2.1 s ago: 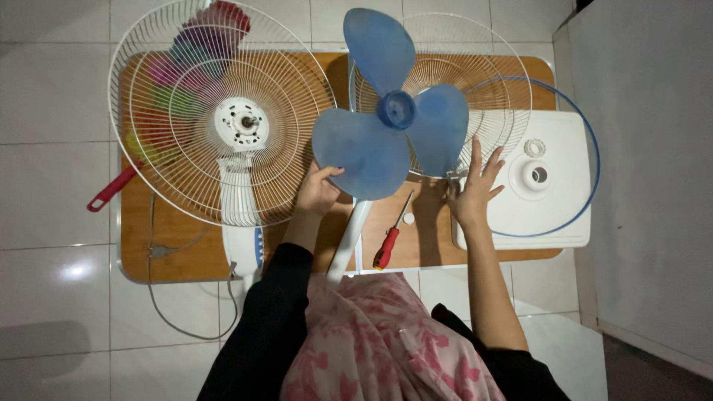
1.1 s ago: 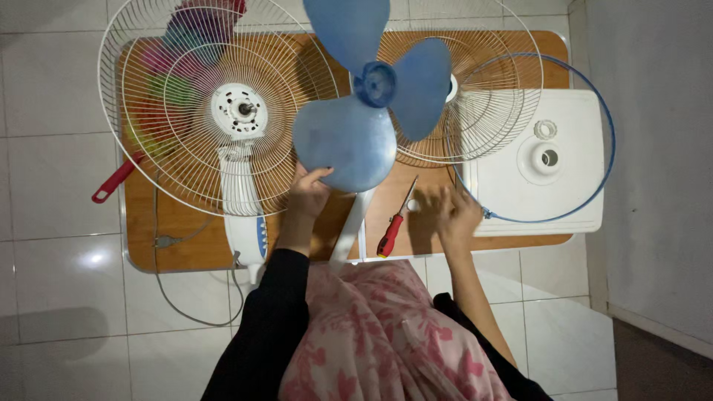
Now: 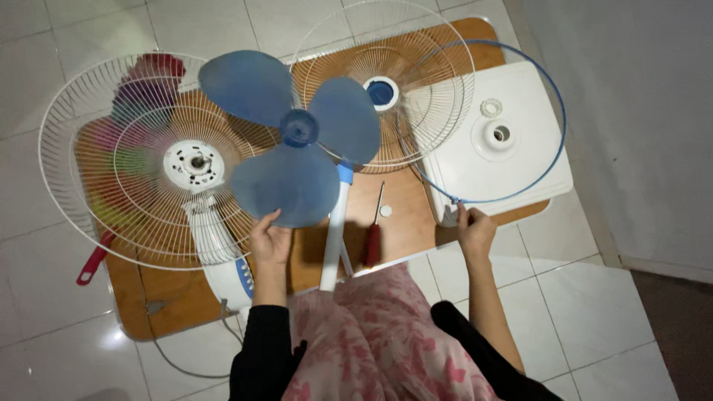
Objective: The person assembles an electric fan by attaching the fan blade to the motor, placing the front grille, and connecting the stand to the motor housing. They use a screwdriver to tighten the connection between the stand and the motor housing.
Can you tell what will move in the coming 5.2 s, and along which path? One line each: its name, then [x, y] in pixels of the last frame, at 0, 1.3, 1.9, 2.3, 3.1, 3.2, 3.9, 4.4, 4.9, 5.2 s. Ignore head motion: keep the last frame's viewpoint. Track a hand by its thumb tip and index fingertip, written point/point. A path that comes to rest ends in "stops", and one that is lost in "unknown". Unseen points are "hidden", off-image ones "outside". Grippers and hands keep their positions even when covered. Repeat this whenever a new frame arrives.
blue three-blade fan propeller: [297, 128] [283, 163] [325, 100] [317, 104] [349, 113] stops
white stand pole with blue collar: [336, 221] [336, 221] [336, 221] [336, 221] [279, 247] [276, 252] [254, 268] [254, 268] [254, 268] [288, 219]
white plastic ring nut: [490, 108] [490, 108] [490, 108] [490, 108] [441, 130] [444, 142] [345, 242] [401, 225] stops
left hand: [276, 213]/[262, 191] [258, 243]/[254, 209] [326, 172]/[340, 133] [330, 176]/[340, 143] [271, 307]/[245, 301] [268, 316]/[246, 310] [291, 294]/[281, 283] [269, 269]/[270, 274] [344, 249]/[331, 240] [227, 252]/[256, 234]
right hand: [462, 210]/[466, 219] [451, 279]/[459, 262] [484, 241]/[486, 228] [465, 212]/[463, 197] [436, 141]/[450, 121] [431, 153]/[446, 138] [349, 242]/[342, 232] [369, 228]/[366, 217] [361, 193]/[343, 189] [312, 259]/[312, 219]

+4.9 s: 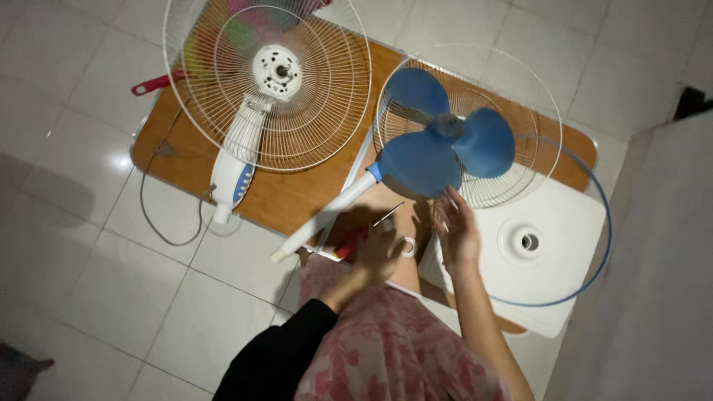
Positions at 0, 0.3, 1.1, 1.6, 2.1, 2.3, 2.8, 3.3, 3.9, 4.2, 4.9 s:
thin blue grille rim ring: [527, 221] [527, 221] [527, 221] [527, 221] [527, 221] [527, 221] [527, 221] [527, 221] [527, 221] [571, 215] [608, 246]
white stand pole with blue collar: [330, 212] [380, 188] [389, 227] stops
left hand: [407, 243]/[396, 228] [324, 182]/[358, 183] [296, 184]/[324, 181] [303, 184]/[326, 184] [314, 187]/[326, 191] [309, 188]/[320, 192] [309, 191]/[321, 193] [302, 193]/[313, 194] [302, 194]/[313, 195] [306, 188]/[315, 190] [446, 188]/[436, 184]
right hand: [464, 209]/[444, 195] [380, 234]/[407, 202] [481, 211]/[472, 212] [468, 254]/[461, 253] [470, 259]/[462, 257] [471, 260]/[464, 258] [467, 263]/[460, 257] [465, 259]/[458, 254] [483, 260]/[498, 266] [527, 268]/[517, 289] [549, 308]/[559, 312]

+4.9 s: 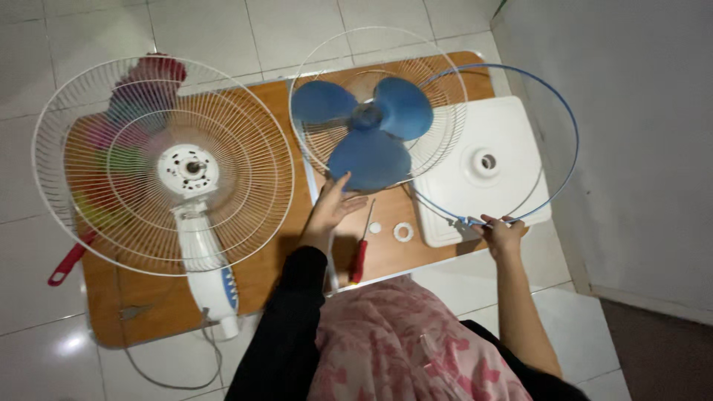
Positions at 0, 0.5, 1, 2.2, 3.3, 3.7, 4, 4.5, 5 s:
blue three-blade fan propeller: [365, 117] [367, 115] [349, 106] [317, 122] stops
white wire front grille: [378, 109] [380, 108] [365, 103] [334, 118] stops
thin blue grille rim ring: [490, 144] [516, 132] [520, 151] [306, 136] [335, 123] stops
white stand pole with blue collar: [332, 271] [332, 271] [332, 271] [332, 271] [332, 271] [360, 228] [355, 234] [333, 254] [308, 289]
left hand: [348, 175]/[343, 175] [346, 170]/[336, 161] [316, 148]/[306, 145] [275, 169]/[266, 169] [305, 245]/[301, 242] [320, 257]/[305, 239] [328, 266]/[311, 244] [316, 283]/[302, 271] [286, 324]/[287, 309]
right hand: [493, 216]/[504, 213] [512, 208]/[524, 205] [551, 219]/[560, 213] [406, 183]/[401, 174] [453, 212]/[447, 213] [498, 231]/[517, 218] [483, 237]/[502, 212] [480, 234]/[494, 214] [481, 233]/[491, 221]

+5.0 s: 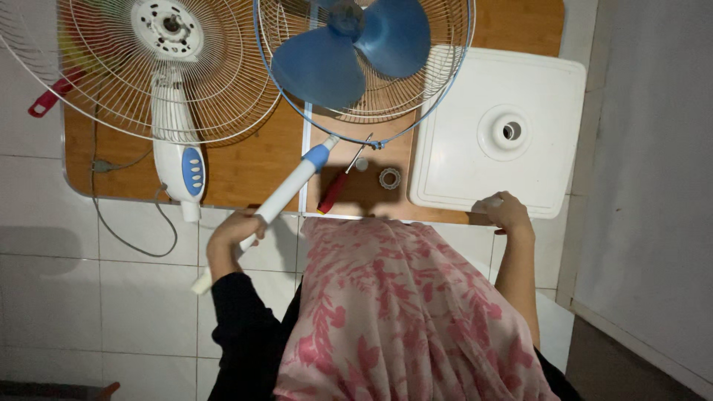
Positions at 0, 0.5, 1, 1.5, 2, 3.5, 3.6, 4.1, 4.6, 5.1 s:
white stand pole with blue collar: [273, 206] [279, 196] [299, 187] [345, 172] [322, 163] [171, 148] [180, 156] [191, 185] [178, 176] [163, 169]
white plastic ring nut: [390, 177] [390, 177] [390, 177] [390, 177] [390, 177] [390, 177] [390, 177] [387, 181] [388, 181] [393, 160]
left hand: [259, 235]/[264, 221] [251, 250]/[270, 236] [269, 237]/[286, 221] [296, 213]/[306, 192] [281, 158]/[281, 143] [283, 161]/[271, 149] [272, 160]/[265, 150] [264, 168]/[261, 155] [299, 168]/[286, 154] [305, 160]/[290, 142]
right hand: [481, 204]/[496, 195] [474, 200]/[481, 203] [487, 201]/[491, 206] [470, 154]/[463, 143] [476, 158]/[465, 141] [460, 189]/[492, 169] [462, 187]/[492, 169] [387, 199]/[387, 167] [389, 195]/[385, 166] [389, 176]/[392, 157]

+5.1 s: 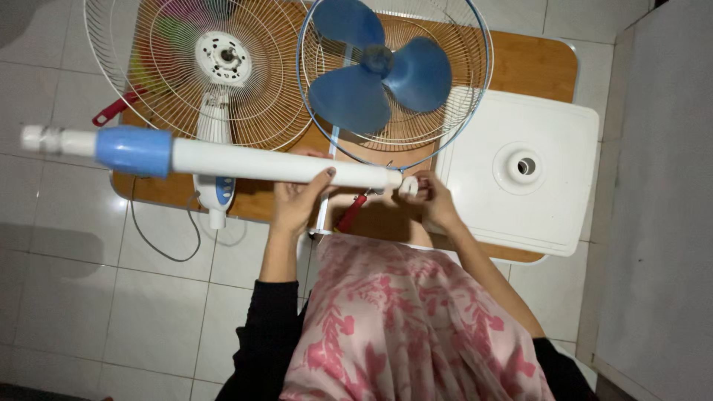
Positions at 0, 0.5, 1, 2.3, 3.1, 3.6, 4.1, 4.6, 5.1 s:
white stand pole with blue collar: [223, 159] [235, 145] [240, 150] [262, 121] [366, 188] [359, 212] [335, 241] [325, 282] [331, 287]
white plastic ring nut: [410, 186] [434, 189] [426, 195] [403, 210] [374, 204] stops
fan motor housing with rear grille: [217, 89] [217, 89] [217, 89] [217, 89] [217, 89] [212, 105] [207, 120] [209, 121] [194, 121]
left hand: [332, 173]/[320, 157] [349, 182]/[341, 164] [337, 180]/[328, 164] [317, 173]/[312, 173] [257, 220]/[246, 216] [249, 194]/[227, 175] [253, 195]/[247, 185] [258, 197]/[256, 192] [246, 192]/[248, 187]
right hand: [406, 199]/[411, 182] [439, 210]/[436, 173] [418, 205]/[431, 194] [399, 205]/[399, 201] [349, 243]/[358, 234] [335, 257]/[345, 261] [330, 285]/[345, 278] [329, 323]/[341, 317] [335, 334]/[344, 324]

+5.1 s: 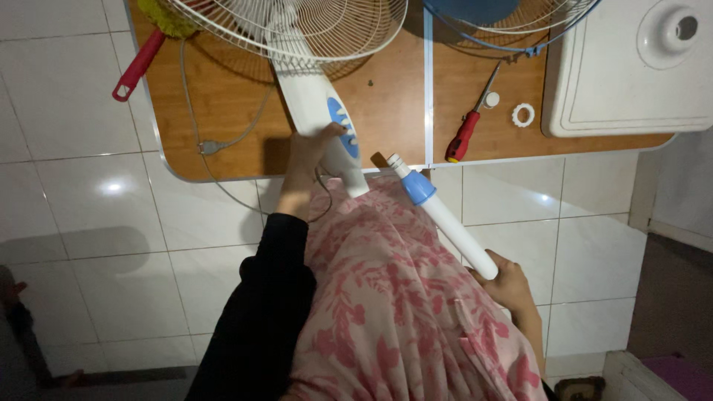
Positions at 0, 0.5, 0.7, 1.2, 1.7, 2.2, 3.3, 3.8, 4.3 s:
white stand pole with blue collar: [448, 223] [465, 251] [461, 257] [461, 255] [463, 253] [461, 252] [452, 245] [451, 238] [458, 242]
fan motor housing with rear grille: [287, 36] [292, 36] [305, 33] [327, 35] [318, 36] [313, 40] [309, 37] [298, 22] [294, 33]
left hand: [341, 130]/[335, 124] [349, 114]/[346, 113] [355, 113]/[353, 114] [375, 107]/[368, 105] [372, 109]/[366, 110] [372, 114]/[362, 113] [373, 111]/[365, 116] [299, 90]/[336, 87] [299, 63]/[320, 55]
right hand: [468, 271]/[473, 259] [500, 303]/[497, 288] [499, 310]/[496, 291] [485, 315]/[483, 285] [490, 316]/[489, 288] [494, 314]/[488, 293] [471, 309]/[467, 294] [473, 293]/[478, 276] [474, 290]/[473, 272]

